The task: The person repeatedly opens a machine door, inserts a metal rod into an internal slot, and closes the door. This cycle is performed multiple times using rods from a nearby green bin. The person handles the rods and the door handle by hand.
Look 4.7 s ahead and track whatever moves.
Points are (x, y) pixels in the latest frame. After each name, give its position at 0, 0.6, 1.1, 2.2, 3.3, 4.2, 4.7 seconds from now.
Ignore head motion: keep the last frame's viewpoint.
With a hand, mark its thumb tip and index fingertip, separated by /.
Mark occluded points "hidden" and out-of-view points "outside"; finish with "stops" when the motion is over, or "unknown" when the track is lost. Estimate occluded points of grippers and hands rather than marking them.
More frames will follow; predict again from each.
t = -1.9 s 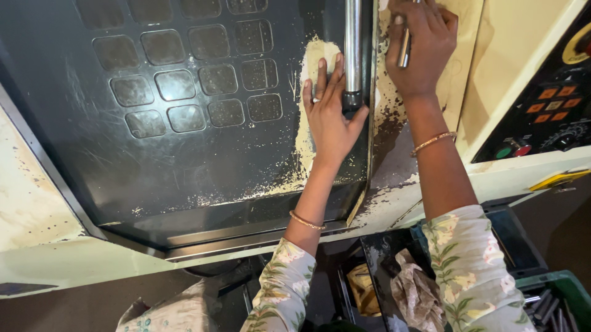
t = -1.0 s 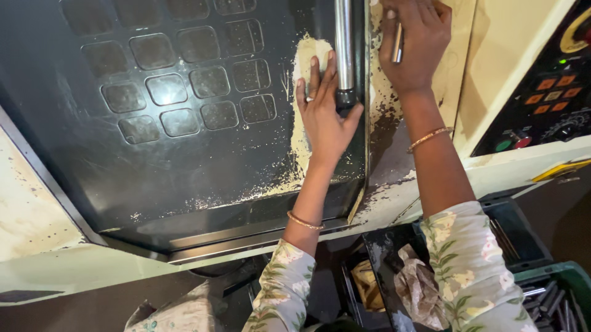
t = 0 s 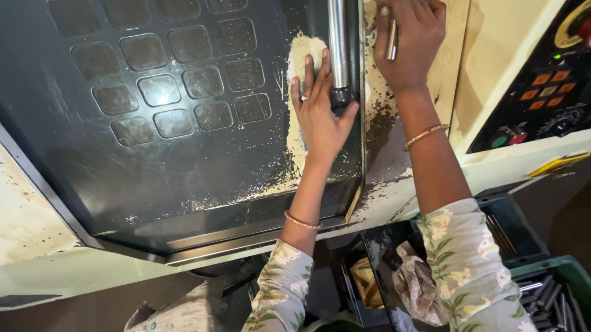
left hand: (354, 104)/(338, 65) (354, 104)/(338, 68) (355, 102)/(339, 67) (353, 105)/(338, 69) (353, 105)/(337, 68) (354, 104)/(341, 83) (354, 105)/(340, 79)

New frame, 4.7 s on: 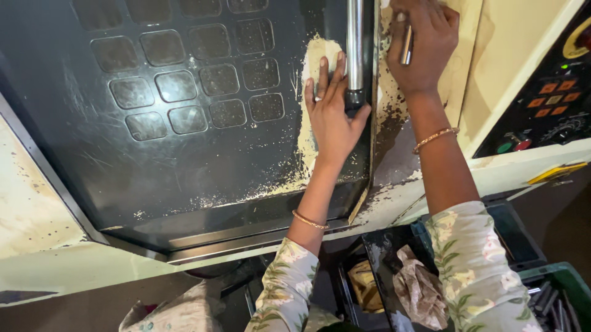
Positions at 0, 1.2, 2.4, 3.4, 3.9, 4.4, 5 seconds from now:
shiny metal rod: (410, 22) (416, 17) (418, 25) (414, 11) (412, 7) (407, 14) (406, 11)

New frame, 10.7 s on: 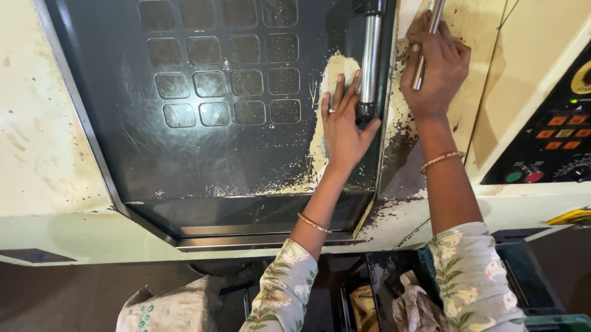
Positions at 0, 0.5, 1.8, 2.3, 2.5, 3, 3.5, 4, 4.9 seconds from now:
dark grey sliding machine door: (249, 113) (249, 113) (249, 116) (243, 116) (225, 116) (175, 121) (130, 120) (105, 104) (110, 111)
shiny metal rod: (428, 41) (427, 43) (429, 47) (441, 48) (443, 47) (473, 57) (417, 59) (334, 61) (220, 110)
left hand: (376, 122)/(367, 103) (376, 122)/(365, 103) (379, 123)/(367, 104) (371, 126)/(359, 108) (352, 126)/(342, 105) (255, 123)/(239, 91) (155, 127)/(127, 98) (110, 141)/(76, 130) (95, 145)/(52, 140)
right hand: (421, 49)/(414, 39) (420, 49)/(413, 38) (424, 51)/(414, 46) (436, 53)/(426, 47) (438, 54)/(428, 47) (466, 50)/(456, 47) (459, 55)/(452, 59) (313, 51)/(312, 37) (228, 116)/(233, 103)

